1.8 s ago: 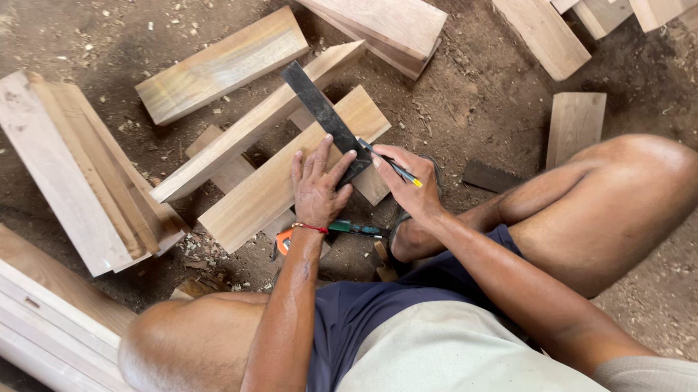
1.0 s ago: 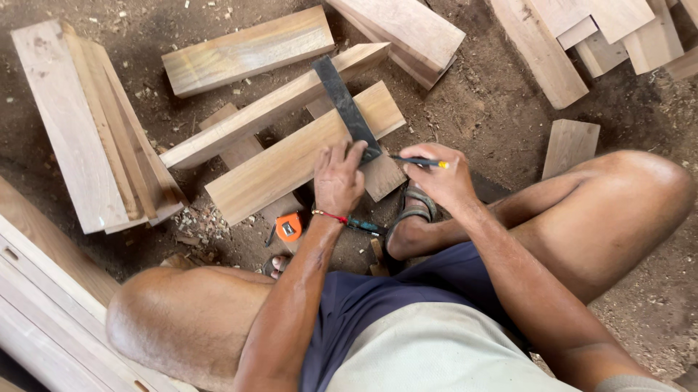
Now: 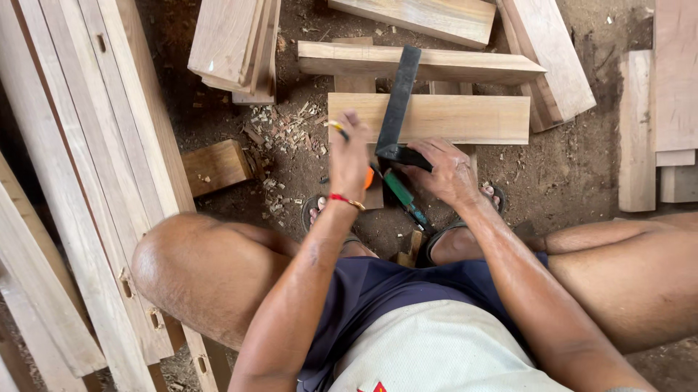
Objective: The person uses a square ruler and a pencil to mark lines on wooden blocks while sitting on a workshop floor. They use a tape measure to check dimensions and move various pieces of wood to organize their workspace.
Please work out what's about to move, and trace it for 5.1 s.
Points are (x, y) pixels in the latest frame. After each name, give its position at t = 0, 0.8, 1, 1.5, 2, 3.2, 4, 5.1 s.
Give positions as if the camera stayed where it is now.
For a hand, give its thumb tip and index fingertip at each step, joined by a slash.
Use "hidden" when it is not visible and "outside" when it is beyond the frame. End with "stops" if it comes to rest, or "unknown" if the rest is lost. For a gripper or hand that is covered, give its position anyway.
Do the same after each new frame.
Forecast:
black metal try square: (395, 114) (373, 117) (372, 117) (375, 113) (375, 115) (234, 87) (265, 93) (392, 102)
dark pencil with yellow end: (340, 131) (300, 122) (309, 122) (349, 127) (349, 147) (254, 143) (296, 145) (376, 129)
tan rectangular wooden plank: (429, 119) (429, 119) (429, 119) (429, 119) (429, 119) (418, 97) (467, 108) (434, 129)
left hand: (364, 125)/(359, 115) (297, 100)/(318, 107) (317, 103)/(324, 100) (357, 122)/(352, 104) (360, 138)/(359, 128) (261, 111)/(263, 114) (287, 110)/(294, 121) (395, 133)/(396, 143)
right hand: (407, 170)/(411, 146) (396, 174)/(396, 147) (396, 174)/(395, 147) (400, 167)/(399, 146) (400, 168)/(399, 147) (419, 131)/(427, 72) (484, 117)/(485, 116) (403, 172)/(405, 133)

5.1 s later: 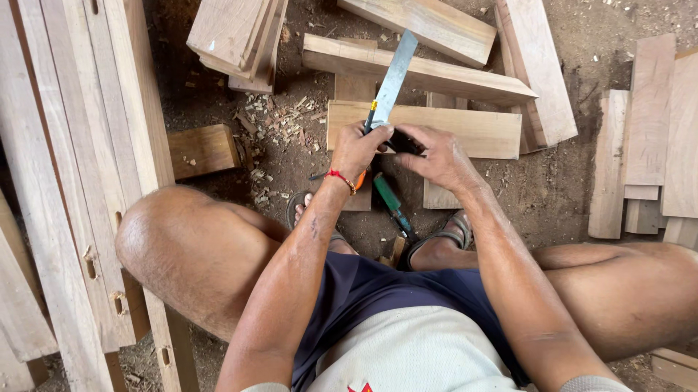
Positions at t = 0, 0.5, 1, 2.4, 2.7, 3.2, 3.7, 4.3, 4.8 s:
black metal try square: (388, 96) (375, 121) (377, 120) (376, 120) (376, 120) (376, 117) (375, 117) (415, 101) (428, 107)
dark pencil with yellow end: (369, 122) (310, 106) (321, 104) (341, 99) (354, 119) (357, 124) (359, 142) (403, 124) (426, 139)
left hand: (388, 127)/(386, 138) (304, 78)/(326, 90) (294, 79)/(330, 94) (343, 95)/(347, 89) (358, 121)/(354, 102) (363, 126)/(359, 107) (366, 139)/(366, 129) (395, 92)/(412, 123) (449, 134)/(445, 134)
right hand: (394, 163)/(399, 127) (403, 176)/(401, 151) (404, 175)/(402, 149) (402, 174)/(401, 150) (403, 172)/(401, 148) (401, 173)/(399, 149) (399, 174)/(398, 148) (424, 135)/(418, 119) (439, 151)/(417, 167)

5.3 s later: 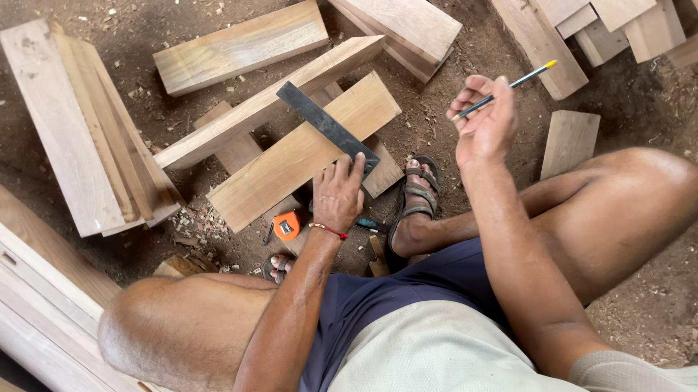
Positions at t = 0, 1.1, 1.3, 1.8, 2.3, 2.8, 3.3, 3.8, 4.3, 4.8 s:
black metal try square: (333, 131) (337, 115) (337, 114) (334, 107) (333, 107) (334, 107) (173, 192) (207, 237) (177, 224) (174, 215)
dark pencil with yellow end: (504, 89) (422, 167) (423, 163) (405, 149) (373, 115) (428, 123) (419, 85) (407, 94) (395, 75) (376, 64)
tan rectangular wooden plank: (304, 151) (304, 151) (304, 151) (304, 151) (304, 151) (304, 151) (304, 151) (310, 157) (282, 145) (281, 145)
left hand: (356, 190)/(359, 155) (346, 181)/(358, 144) (345, 179)/(357, 143) (346, 177)/(357, 141) (344, 178)/(356, 139) (341, 171)/(352, 142) (249, 190)/(229, 188) (259, 215)/(247, 220) (218, 200)/(212, 199) (216, 194)/(219, 206)
right hand: (500, 79)/(471, 88) (408, 157)/(404, 157) (404, 153)/(402, 153) (392, 148)/(389, 137) (362, 116)/(359, 105) (404, 125)/(400, 117) (400, 96)/(405, 76) (396, 103)/(401, 90) (382, 84)/(391, 68) (363, 72)/(375, 60)

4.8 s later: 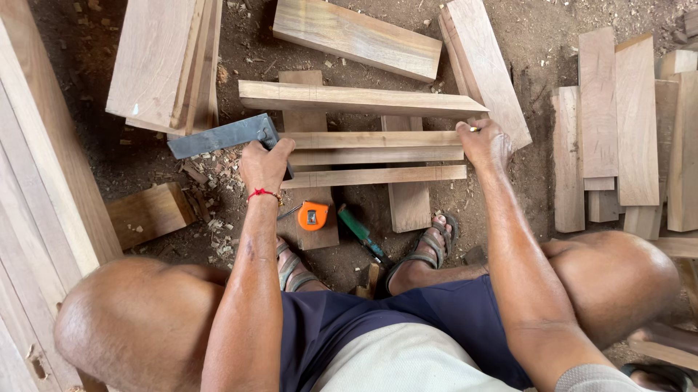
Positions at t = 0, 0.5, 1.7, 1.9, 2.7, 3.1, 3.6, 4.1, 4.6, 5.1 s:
black metal try square: (233, 135) (193, 127) (169, 146) (171, 144) (430, 132) (435, 125) (450, 122) stops
dark pencil with yellow end: (473, 128) (477, 111) (523, 134) (508, 140) (533, 194) (492, 204) (468, 207) (469, 205) (465, 206) (463, 204)
pale plank with beveled end: (361, 100) (354, 105) (375, 120) (372, 124) (403, 131) stops
left hand: (288, 143)/(275, 154) (265, 129)/(246, 129) (245, 129)/(233, 127) (245, 129)/(233, 127) (417, 184)/(428, 166) (410, 175)/(438, 154) (418, 177)/(449, 155) (416, 176)/(447, 157) (422, 182)/(451, 158) (426, 183)/(448, 158)
right hand: (462, 128)/(472, 125) (465, 92)/(472, 97) (498, 128)/(513, 122) (484, 136)/(495, 133) (518, 180)/(518, 176) (488, 195)/(475, 188) (466, 201)/(460, 198) (466, 202)/(461, 196) (462, 201)/(458, 195) (458, 200)/(455, 193)

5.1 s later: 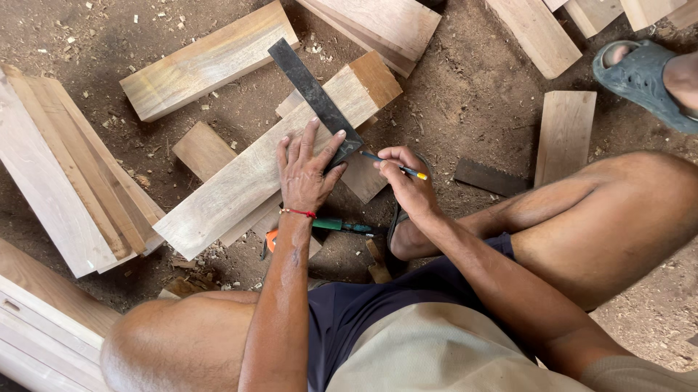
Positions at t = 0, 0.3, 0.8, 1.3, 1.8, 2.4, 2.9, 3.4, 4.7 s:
black metal try square: (318, 100) (321, 99) (320, 99) (318, 98) (319, 97) (324, 98) (302, 112) (272, 160) (256, 185)
dark pencil with yellow end: (395, 164) (397, 164) (394, 157) (397, 149) (385, 138) (406, 135) (342, 162) (317, 202) (184, 274)
left hand: (347, 169)/(344, 135) (348, 167)/(345, 133) (346, 169)/(344, 133) (344, 167)/(344, 131) (344, 167)/(344, 132) (344, 164)/(346, 128) (314, 151)/(295, 134) (303, 185)/(301, 169) (170, 280)/(181, 254)
right hand: (384, 166)/(381, 158) (385, 163)/(384, 155) (385, 156)/(387, 146) (386, 148)/(385, 140) (374, 139)/(374, 126) (390, 142)/(387, 136) (338, 185)/(341, 179) (313, 213)/(302, 189) (317, 210)/(295, 189)

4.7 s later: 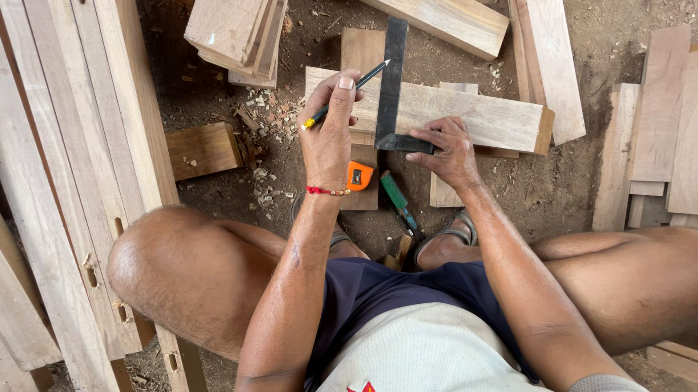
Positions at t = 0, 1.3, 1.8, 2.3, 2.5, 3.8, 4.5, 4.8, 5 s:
black metal try square: (388, 100) (392, 91) (391, 94) (387, 85) (317, 71) (179, 78) (250, 60) (341, 66) (381, 97)
dark pencil with yellow end: (347, 94) (371, 102) (366, 116) (353, 112) (299, 97) (243, 118) (283, 117) (331, 90) (366, 119)
pale plank with beveled end: (429, 111) (429, 111) (429, 111) (429, 111) (424, 107) (458, 83) (429, 118) (428, 127) (428, 127)
left hand: (346, 84)/(358, 77) (380, 102)/(374, 81) (378, 111)/(378, 97) (369, 113)/(370, 128) (328, 95)/(326, 102) (210, 77)/(229, 86) (284, 73)/(284, 78) (356, 102)/(354, 101) (391, 128)/(388, 131)
right hand: (408, 163)/(412, 134) (414, 155)/(416, 129) (413, 157)/(416, 131) (399, 144)/(406, 124) (380, 148)/(389, 82) (496, 84)/(499, 76) (448, 133)/(440, 146) (421, 139)/(429, 120) (395, 163)/(394, 130)

